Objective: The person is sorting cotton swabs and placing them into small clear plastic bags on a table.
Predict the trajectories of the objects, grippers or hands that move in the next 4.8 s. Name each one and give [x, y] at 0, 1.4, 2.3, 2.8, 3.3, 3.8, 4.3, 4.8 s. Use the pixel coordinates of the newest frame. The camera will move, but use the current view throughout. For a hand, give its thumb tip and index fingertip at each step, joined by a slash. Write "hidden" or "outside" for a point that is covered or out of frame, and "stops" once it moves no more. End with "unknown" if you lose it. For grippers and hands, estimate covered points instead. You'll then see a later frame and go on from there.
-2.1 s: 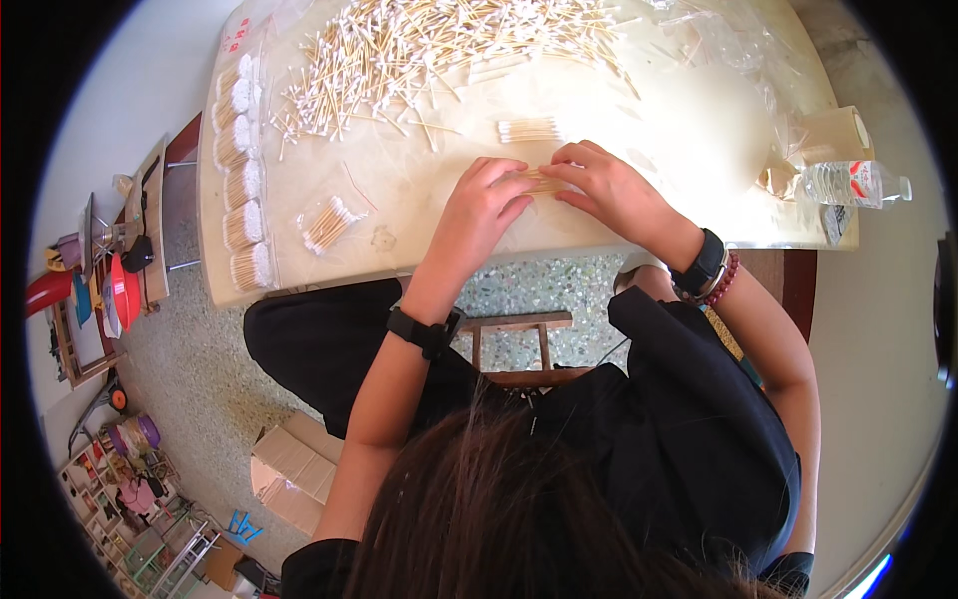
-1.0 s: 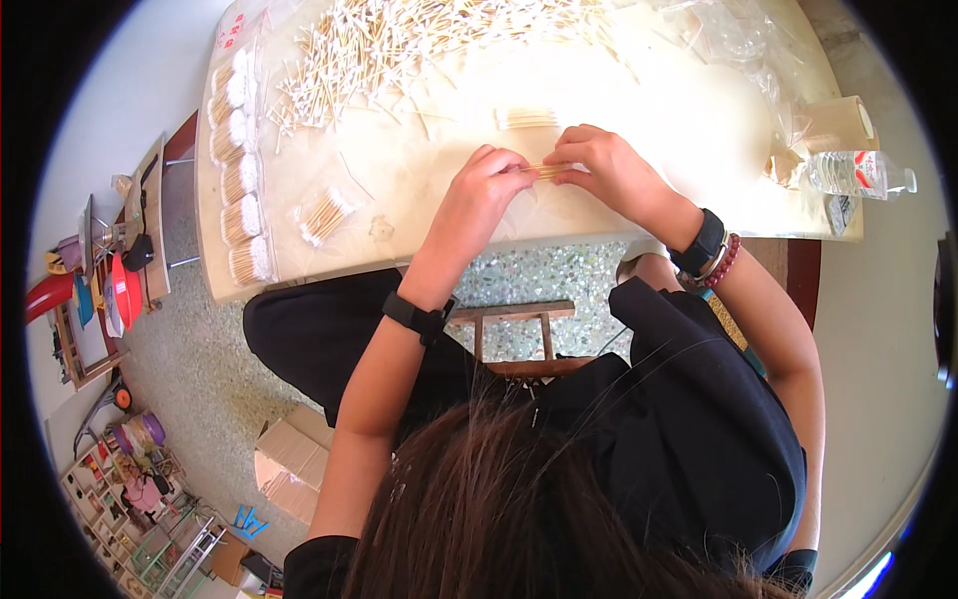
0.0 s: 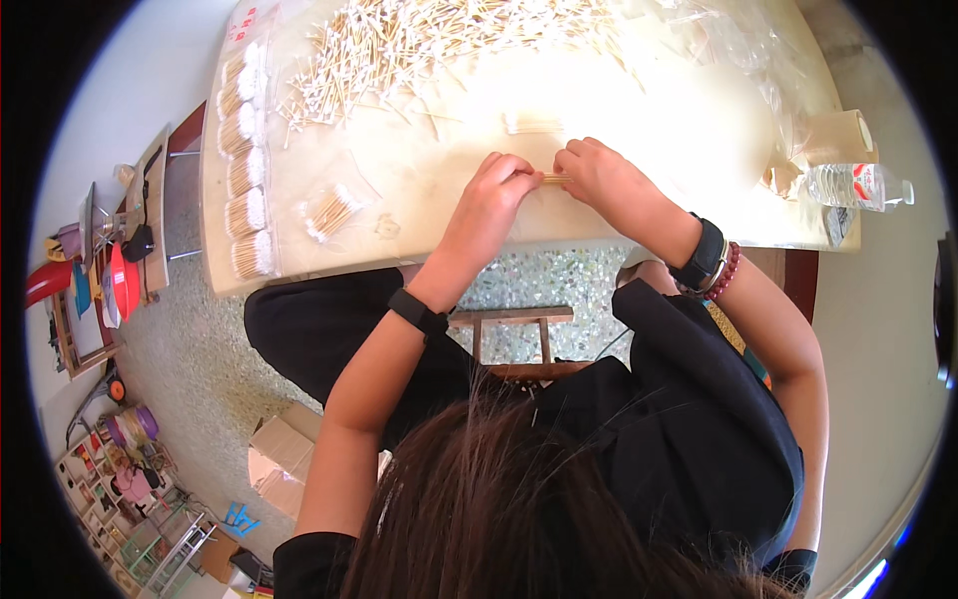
small bundle of cotton swabs: [552, 180] [545, 178] [551, 183] [563, 200] [551, 186] [549, 186] [543, 185] [550, 221]
left hand: [529, 188]/[535, 178] [533, 190]/[537, 178] [526, 175]/[536, 173] [543, 198]/[551, 190] [533, 181]/[535, 174] [536, 189]/[537, 181] [528, 201]/[539, 191] [546, 216]/[513, 202]
right hand: [573, 183]/[569, 173] [566, 194]/[561, 179] [541, 170]/[571, 201] [544, 193]/[581, 212] [545, 157]/[549, 212] [538, 159]/[558, 215] [540, 167]/[570, 212] [530, 193]/[579, 237]

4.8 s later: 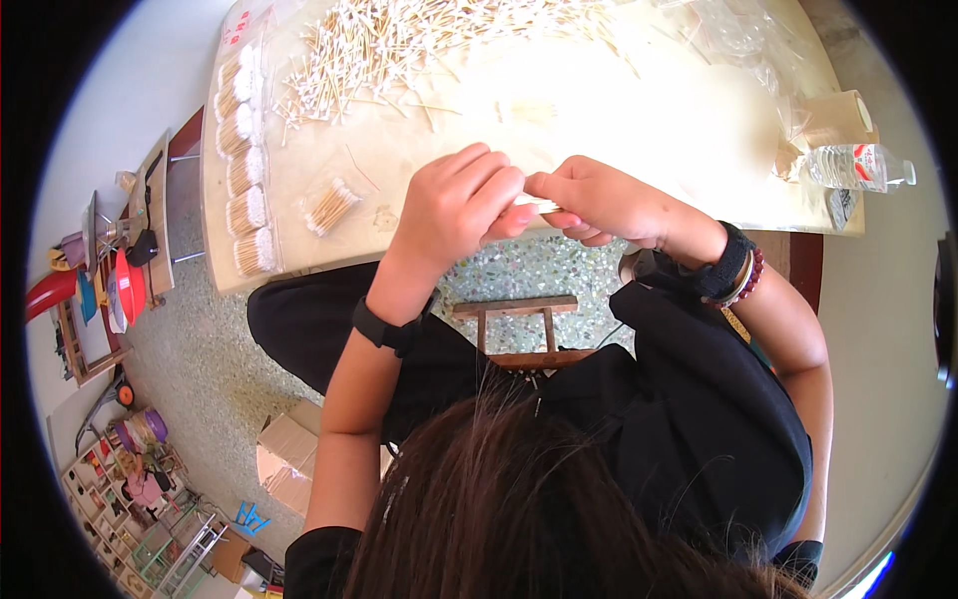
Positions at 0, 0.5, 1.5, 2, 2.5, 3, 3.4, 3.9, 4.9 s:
small bundle of cotton swabs: [543, 205] [515, 192] [527, 197] [543, 175] [536, 168] [511, 176] [503, 178] [518, 177] [518, 181]
small clear plastic bag of cotton swabs: [331, 207] [331, 207] [325, 215] [467, 192] [491, 189] [496, 195] stops
left hand: [539, 200]/[506, 188] [481, 161]/[490, 213] [373, 171]/[348, 153] [527, 186]/[505, 143] [469, 195]/[479, 175] [478, 196]/[486, 185] [496, 187]/[493, 176] stops
right hand: [523, 178]/[574, 220] [515, 159]/[542, 197] [522, 173]/[546, 220] [555, 172]/[563, 174] [547, 159]/[557, 161] [516, 159]/[533, 170] [507, 169]/[525, 170] [543, 188]/[534, 179] [535, 191]/[535, 180]

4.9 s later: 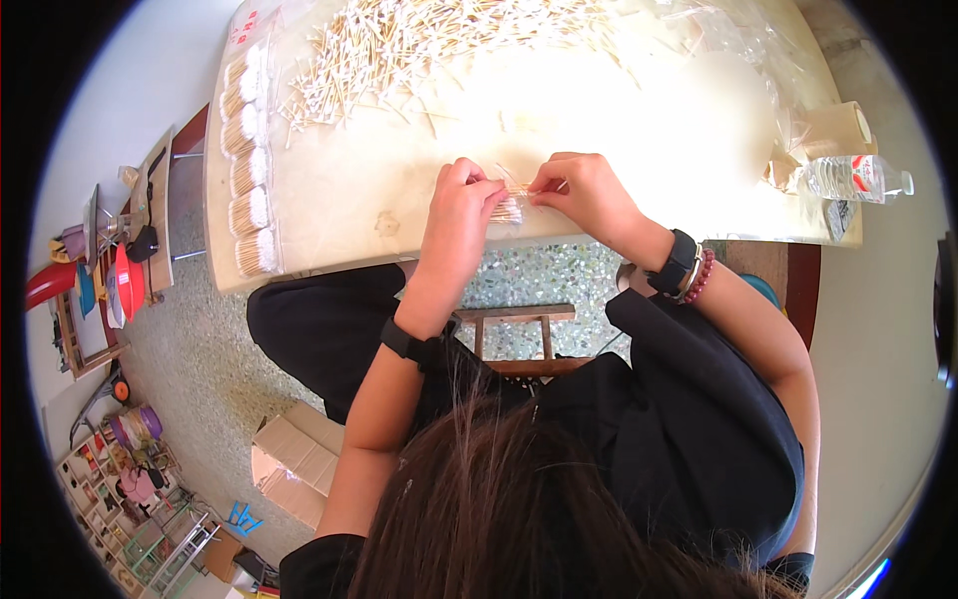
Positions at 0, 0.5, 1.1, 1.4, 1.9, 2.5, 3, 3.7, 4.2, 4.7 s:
small clear plastic bag of cotton swabs: [501, 208] [501, 208] [495, 206] [494, 206] [459, 201] [406, 209] [387, 187] stops
handful of loose cotton swabs: hidden hidden hidden hidden hidden hidden hidden [426, 6] outside [484, 15]
left hand: [501, 196]/[500, 184] [501, 196]/[501, 183] [502, 198]/[498, 182] [500, 199]/[489, 180] [511, 177]/[508, 135] [454, 184]/[459, 137] [438, 87]/[439, 56] [443, 20]/[440, 13] outside [471, 18]/[472, 30]
right hand: [536, 200]/[536, 190] [530, 192]/[531, 180] [528, 181]/[515, 171] [513, 184]/[504, 169] [561, 162]/[552, 141] [563, 178]/[546, 168] [561, 181]/[545, 175] stops

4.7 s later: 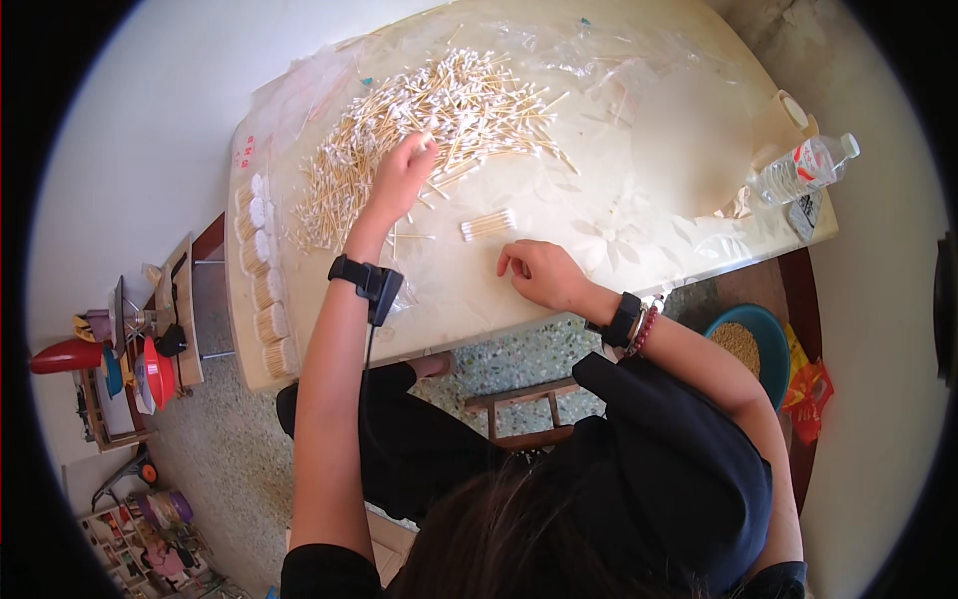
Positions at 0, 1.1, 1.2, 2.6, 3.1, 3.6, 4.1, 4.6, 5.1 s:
handful of loose cotton swabs: [427, 139] [504, 238] [503, 240] [499, 271] [494, 254] [487, 259] [496, 247] hidden hidden
left hand: [416, 145]/[420, 155] [527, 225]/[514, 216] [528, 226]/[513, 216] [487, 255]/[490, 267] [483, 241]/[482, 270] [480, 267]/[467, 245] [487, 266]/[483, 228] [492, 257]/[487, 232] unknown
right hand: [516, 275]/[505, 274] [527, 207]/[490, 226] [525, 208]/[490, 226] [503, 258]/[494, 239] [511, 250]/[492, 217] [511, 296]/[502, 245] [512, 270]/[503, 229] [523, 253]/[519, 249] [532, 240]/[525, 234]

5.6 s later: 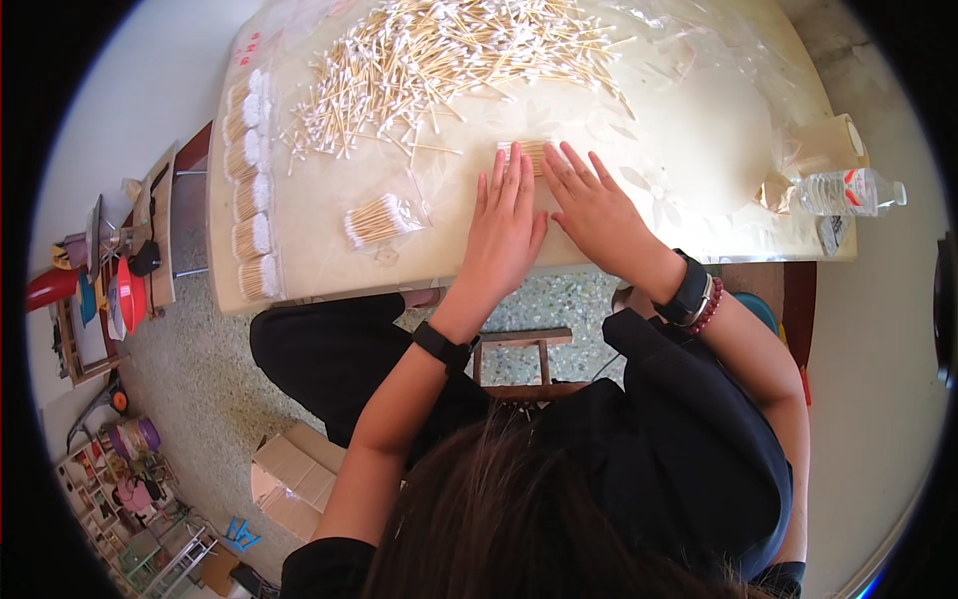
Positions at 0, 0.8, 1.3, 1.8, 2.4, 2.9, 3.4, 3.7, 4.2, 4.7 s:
left hand: [540, 209]/[523, 156] [536, 210]/[529, 161] [532, 198]/[527, 150] [531, 204]/[528, 156] [517, 148]/[502, 108] [487, 115]/[496, 97] [473, 131]/[481, 109] [481, 137]/[485, 114] [490, 151]/[483, 124] [532, 230]/[521, 178]
right hand: [555, 211]/[544, 163] [545, 220]/[545, 163] [535, 218]/[542, 152] [532, 228]/[545, 161] [561, 155]/[561, 117] [567, 116]/[558, 100] [574, 122]/[570, 101] [562, 122]/[556, 101] [556, 138]/[552, 111] [547, 227]/[545, 175]

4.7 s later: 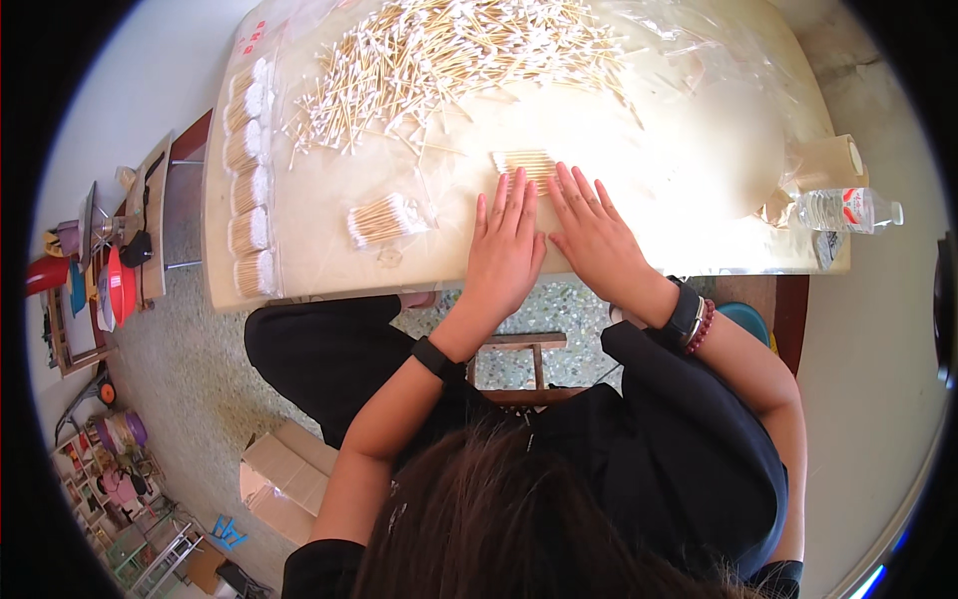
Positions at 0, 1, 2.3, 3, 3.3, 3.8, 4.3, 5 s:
left hand: [538, 236]/[529, 183] [516, 188]/[477, 146] [776, 356]/[790, 379] [795, 302]/[816, 354] [789, 293]/[816, 355] [717, 229]/[782, 300] [698, 292]/[720, 327] [700, 350]/[714, 359]
right hand: [552, 234]/[553, 181] [564, 208]/[589, 149] [498, 63]/[466, 21] [439, 31]/[411, 23] [429, 31]/[410, 26] [470, 35]/[458, 33] [493, 37]/[479, 34] [479, 40]/[470, 40]

